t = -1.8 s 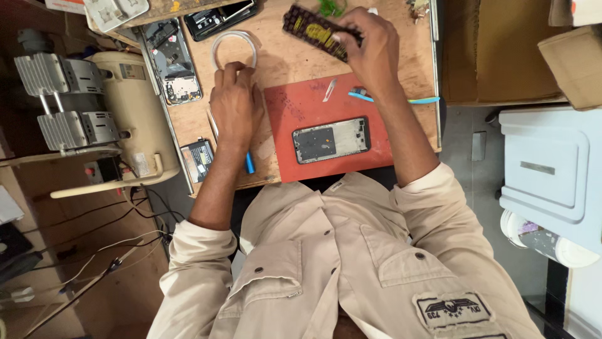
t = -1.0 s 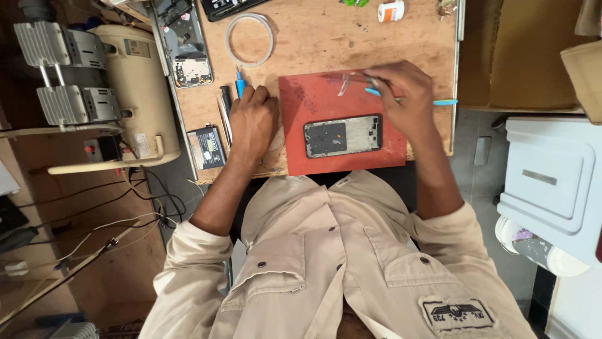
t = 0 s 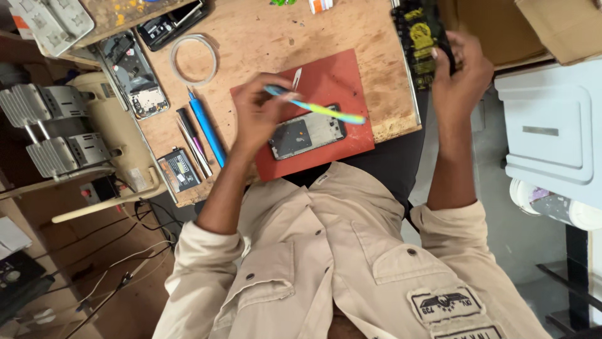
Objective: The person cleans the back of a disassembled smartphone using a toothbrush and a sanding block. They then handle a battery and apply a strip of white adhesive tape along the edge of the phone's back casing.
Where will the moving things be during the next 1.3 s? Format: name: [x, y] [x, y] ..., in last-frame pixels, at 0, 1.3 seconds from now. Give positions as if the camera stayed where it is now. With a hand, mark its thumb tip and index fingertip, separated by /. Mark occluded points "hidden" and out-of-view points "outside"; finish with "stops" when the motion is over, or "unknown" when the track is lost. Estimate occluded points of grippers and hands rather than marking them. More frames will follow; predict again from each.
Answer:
black card with yellow print: [420, 40] [314, 114]
blue and green toothbrush: [315, 107] [120, 175]
black and silver phone frame: [307, 133] [153, 120]
left hand: [288, 93]/[288, 85] [174, 158]/[132, 140]
right hand: [437, 52]/[444, 40] [327, 129]/[330, 114]

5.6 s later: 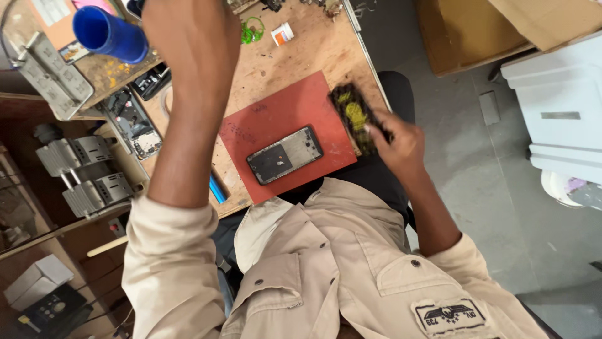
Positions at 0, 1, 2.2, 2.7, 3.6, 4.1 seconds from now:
black card with yellow print: [356, 117] [313, 64] [331, 109] [271, 54] [233, 77] [245, 70]
blue and green toothbrush: hidden [243, 117] [111, 82] [94, 151] [210, 206] [227, 207]
small white bottle with orange label: [282, 35] [282, 35] [125, 71] [118, 65] stops
left hand: [206, 2]/[210, 4] [254, 108]/[243, 81] [138, 73]/[104, 77] [117, 123]/[98, 113] [230, 193]/[229, 175] [245, 199]/[244, 183]
right hand: [366, 124]/[374, 109] [332, 60]/[328, 59] [345, 114]/[346, 106] [288, 51]/[279, 45] [256, 81]/[247, 74] [264, 80]/[251, 74]

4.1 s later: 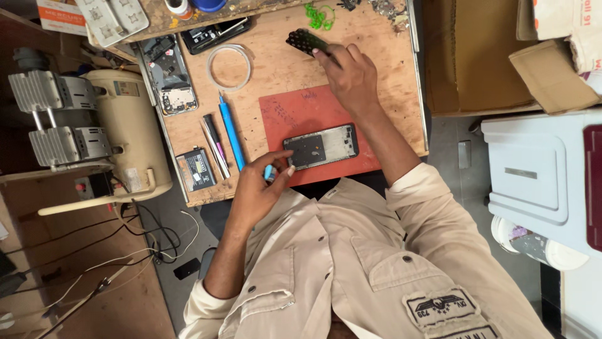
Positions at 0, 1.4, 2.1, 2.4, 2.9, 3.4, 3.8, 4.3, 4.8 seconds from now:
black card with yellow print: [313, 45] [375, 34] [383, 45] [397, 30] [401, 52] [399, 62] [413, 132] [463, 97] [444, 92]
blue and green toothbrush: [268, 175] [270, 178] [237, 192] [243, 193] [254, 193] [254, 194] [264, 190] [267, 194] [271, 190]
left hand: [290, 170]/[290, 154] [292, 172]/[291, 154] [259, 185]/[257, 166] [264, 187]/[263, 167] [276, 186]/[276, 165] [277, 186]/[275, 168] [288, 184]/[287, 165] [292, 186]/[290, 167] [294, 185]/[293, 165]
right hand: [327, 60]/[318, 50] [386, 52]/[376, 42] [392, 65]/[383, 56] [407, 53]/[401, 37] [393, 77]/[398, 52] [396, 89]/[398, 59] [422, 137]/[428, 128] [461, 114]/[476, 99] [443, 113]/[456, 95]

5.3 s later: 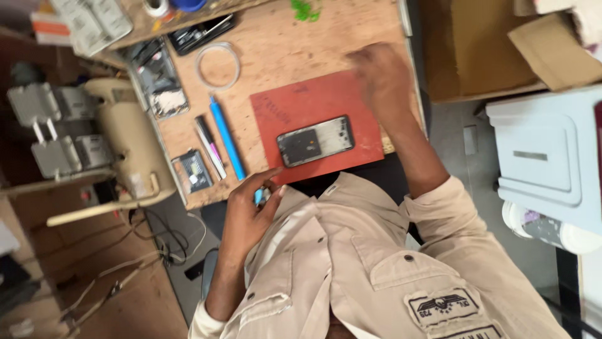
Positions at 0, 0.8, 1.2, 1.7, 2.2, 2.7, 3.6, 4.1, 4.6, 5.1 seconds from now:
black card with yellow print: [384, 74] [289, 63] [235, 136] [282, 123] [285, 124] [277, 130] [268, 197] [317, 157] [251, 165] [267, 196]
blue and green toothbrush: [260, 197] [223, 244] [192, 199] [212, 181] [204, 155] [204, 152] [199, 201] [229, 194] [164, 225] [154, 213]
left hand: [280, 192]/[278, 168] [272, 221]/[271, 205] [223, 179]/[211, 170] [235, 146]/[237, 148] [226, 118]/[231, 120] [231, 113]/[231, 114] [221, 192]/[219, 179] [260, 168]/[260, 169] [189, 213]/[181, 207] [184, 194]/[172, 186]
right hand: [360, 69]/[351, 56] [313, 68]/[312, 52] [256, 133]/[244, 102] [302, 121]/[298, 91] [306, 123]/[302, 94] [299, 131]/[292, 101] [285, 188]/[266, 167] [338, 154]/[331, 125] [271, 165]/[258, 137] [292, 190]/[269, 171]

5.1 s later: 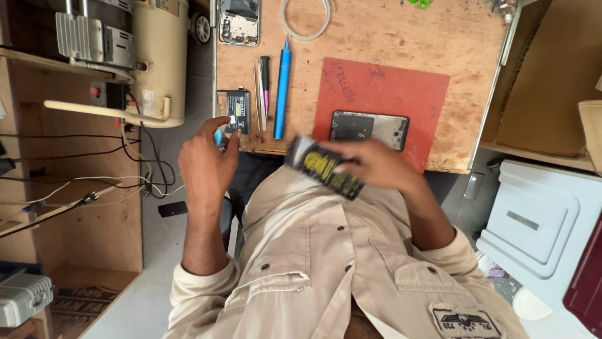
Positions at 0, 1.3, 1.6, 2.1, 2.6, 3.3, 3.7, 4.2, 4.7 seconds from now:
black card with yellow print: [324, 168] [485, 88] stops
blue and green toothbrush: [219, 139] [431, 120] [488, 95] [495, 95] stops
black phone battery: [233, 111] [233, 111] [246, 106] [250, 125] [313, 149] [327, 145] stops
left hand: [236, 133]/[226, 120] [224, 93]/[222, 84] [257, 128]/[239, 88] [250, 122]/[241, 113] [312, 137]/[307, 133] [325, 127]/[321, 126] [324, 124]/[322, 121] [327, 127]/[329, 127] [327, 129]/[331, 127]
right hand: [340, 172]/[324, 144] [425, 130]/[431, 144] [486, 116]/[494, 99] [382, 125]/[383, 107] [311, 151]/[313, 144] [323, 144]/[322, 124] [329, 138]/[325, 121] [338, 127]/[333, 135] [341, 132]/[337, 130]

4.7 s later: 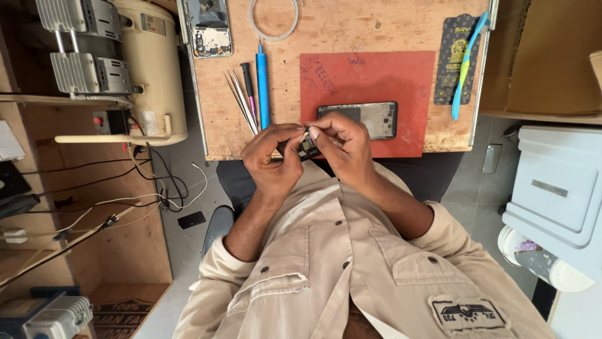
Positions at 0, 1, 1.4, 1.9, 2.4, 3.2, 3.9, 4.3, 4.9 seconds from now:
black phone battery: [302, 146] [299, 141] [298, 143] [291, 140] [215, 130] [227, 123] stops
left hand: [297, 130]/[299, 129] [286, 120]/[284, 122] [286, 121]/[284, 126] [290, 142]/[285, 133] [202, 116]/[201, 127] [337, 157]/[339, 134] [387, 201]/[407, 180] [395, 202]/[414, 190] [315, 166]/[317, 149]
right hand: [313, 130]/[310, 128] [308, 146]/[305, 140] [307, 148]/[304, 142] [305, 147]/[298, 137] [315, 154]/[305, 134] [313, 147]/[291, 139] [357, 140]/[326, 190] [362, 136]/[335, 178] [536, 129]/[495, 145]

